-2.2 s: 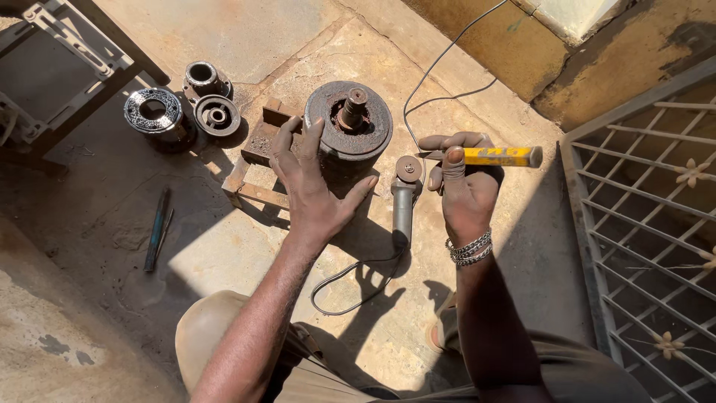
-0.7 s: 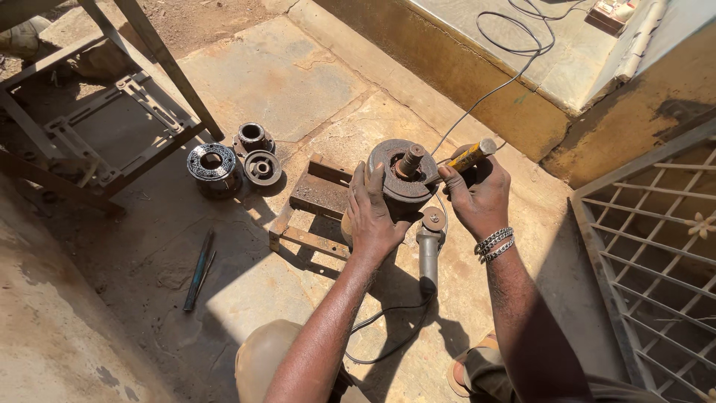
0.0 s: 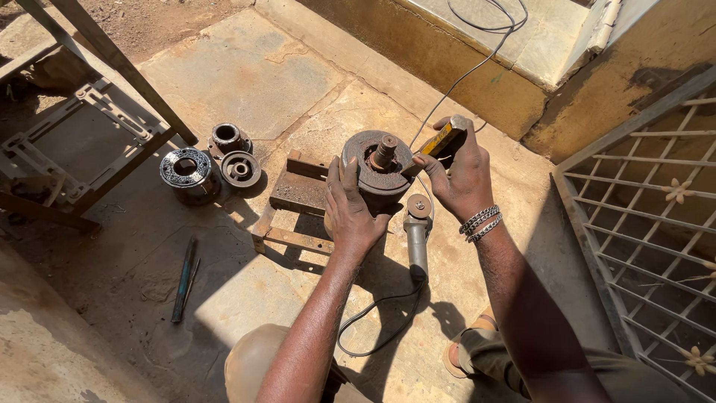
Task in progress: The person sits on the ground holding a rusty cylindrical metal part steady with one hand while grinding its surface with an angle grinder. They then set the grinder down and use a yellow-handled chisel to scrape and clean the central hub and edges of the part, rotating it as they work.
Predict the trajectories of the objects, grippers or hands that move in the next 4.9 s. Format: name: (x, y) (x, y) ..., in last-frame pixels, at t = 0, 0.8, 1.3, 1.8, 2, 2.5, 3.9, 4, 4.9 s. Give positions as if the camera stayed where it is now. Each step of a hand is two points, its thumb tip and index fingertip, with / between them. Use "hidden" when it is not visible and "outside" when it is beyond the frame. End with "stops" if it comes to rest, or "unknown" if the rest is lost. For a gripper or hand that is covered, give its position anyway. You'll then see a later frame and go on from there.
yellow-handled chisel: (436, 144) (452, 134) (454, 118) (432, 116) (435, 118) (484, 109) (461, 140) (461, 149) (457, 151)
right hand: (412, 155)/(442, 122) (430, 146)/(491, 113) (422, 140)/(459, 102) (429, 126)/(460, 73) (436, 118)/(479, 63) (450, 123)/(512, 83) (430, 142)/(445, 131) (434, 145)/(447, 133) (422, 142)/(441, 132)

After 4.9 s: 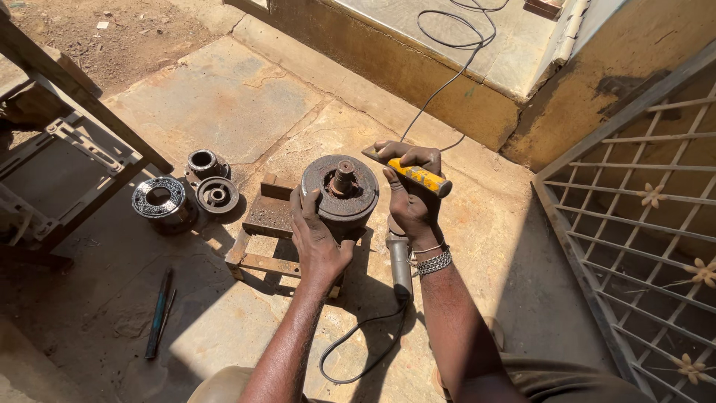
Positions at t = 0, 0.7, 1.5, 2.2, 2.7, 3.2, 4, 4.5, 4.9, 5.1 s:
yellow-handled chisel: (411, 172) (434, 178) (396, 142) (368, 154) (360, 164) (405, 126) (389, 136) (363, 166) (394, 140) (376, 155)
right hand: (376, 165)/(392, 155) (413, 178)/(427, 165) (375, 154)/(396, 133) (354, 170)/(372, 157) (357, 160)/(373, 152) (368, 151)/(379, 143) (357, 159)/(371, 148) (350, 179)/(367, 166) (360, 157)/(372, 146) (362, 173)/(377, 162)

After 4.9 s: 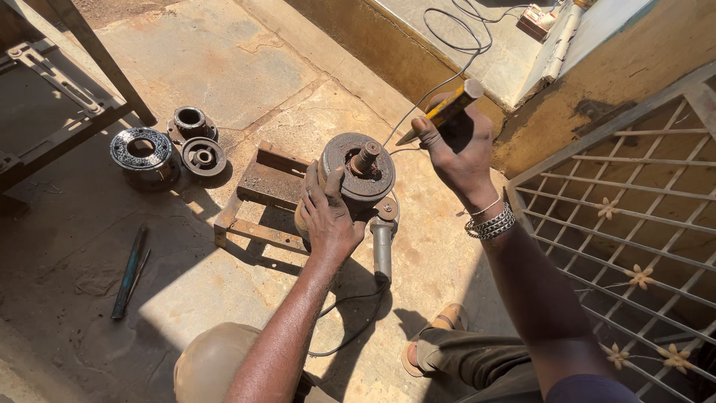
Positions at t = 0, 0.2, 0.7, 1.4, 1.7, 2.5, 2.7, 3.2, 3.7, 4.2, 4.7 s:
yellow-handled chisel: (441, 114) (411, 129) (412, 130) (417, 134) (454, 116) (413, 146) (416, 141) (478, 111) (441, 122) (415, 145) (464, 126)
right hand: (406, 126)/(416, 118) (395, 144)/(409, 136) (424, 120)/(430, 112) (411, 133)/(418, 127) (429, 129)/(432, 123) (402, 156)/(408, 144) (426, 136)/(431, 126) (444, 130)/(440, 121) (426, 138)/(424, 130) (412, 149)/(412, 138) (443, 136)/(441, 128)

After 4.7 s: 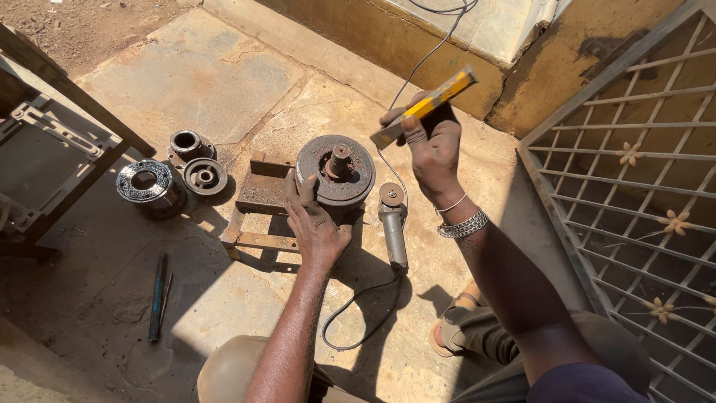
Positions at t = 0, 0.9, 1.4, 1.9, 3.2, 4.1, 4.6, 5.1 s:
yellow-handled chisel: (424, 107) (417, 120) (373, 127) (337, 151) (412, 102) (363, 120) (421, 82) (389, 98)
left hand: (348, 217)/(312, 176) (347, 219)/(313, 172) (353, 215)/(309, 170) (351, 214)/(300, 169) (348, 215)/(308, 166) stops
right hand: (403, 123)/(401, 114) (398, 134)/(399, 124) (357, 145)/(365, 134) (326, 164)/(335, 148) (399, 99)/(399, 99) (364, 104)/(381, 103) (377, 101)/(381, 100) (371, 117)/(376, 118)

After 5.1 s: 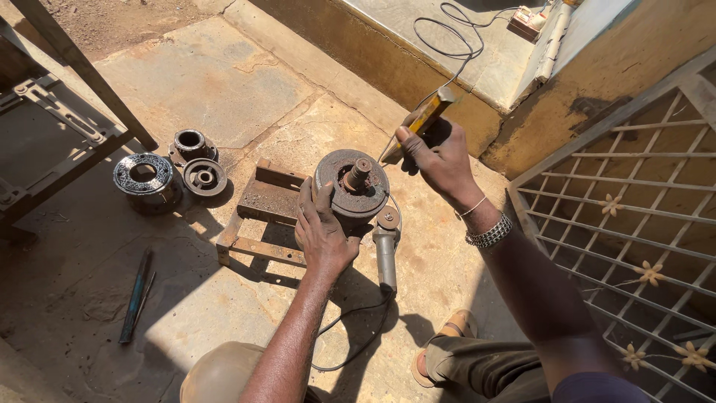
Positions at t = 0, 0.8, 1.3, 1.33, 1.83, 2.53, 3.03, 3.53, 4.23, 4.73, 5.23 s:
yellow-handled chisel: (420, 123) (390, 140) (447, 116) (422, 127) (453, 118) (452, 141) (425, 146) (401, 151) (454, 144) (431, 129) (397, 137)
left hand: (353, 235)/(327, 181) (360, 230)/(329, 181) (362, 228)/(328, 181) (361, 229)/(329, 181) (360, 227)/(329, 180) (357, 225)/(332, 179) (362, 221)/(333, 178) (362, 222)/(334, 175) (355, 228)/(331, 177) stops
right hand: (400, 138)/(404, 140) (392, 140)/(397, 138) (410, 131)/(409, 129) (396, 140)/(400, 137) (424, 136)/(423, 132) (459, 144)/(448, 134) (433, 128)/(423, 133) (415, 139)/(407, 140) (412, 143)/(418, 139) (398, 140)/(406, 133) (385, 148)/(392, 142)

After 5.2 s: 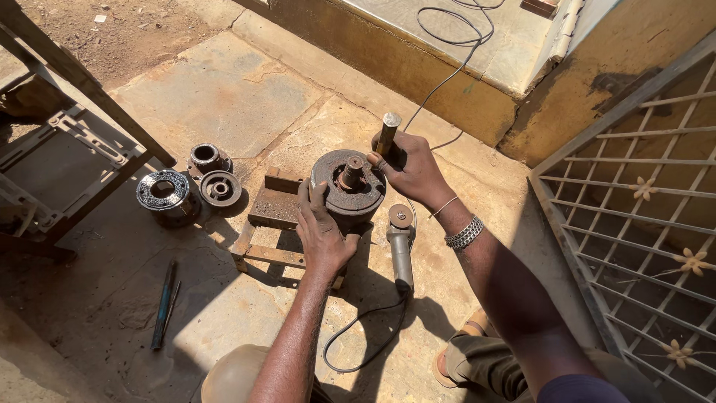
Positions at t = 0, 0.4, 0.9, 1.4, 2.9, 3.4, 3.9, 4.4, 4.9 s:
rusty cylindrical metal part with shaft: (348, 194) (340, 195) (350, 172) (357, 165) (354, 204) stops
yellow-handled chisel: (384, 141) (446, 174) (486, 228) hidden (480, 193) (395, 148) (385, 162) (418, 153) (401, 154)
left hand: (352, 234)/(321, 183) (373, 216)/(320, 177) (381, 193)/(349, 164) (371, 179)/(354, 169) (373, 223)/(345, 180) stops
right hand: (372, 154)/(380, 146) (435, 171)/(431, 182) (482, 232)/(470, 243) (474, 260)/(477, 263) (475, 197)/(462, 192) (376, 165)/(387, 150) (374, 175)/(385, 160) (400, 154)/(404, 144) (381, 175)/(389, 159)

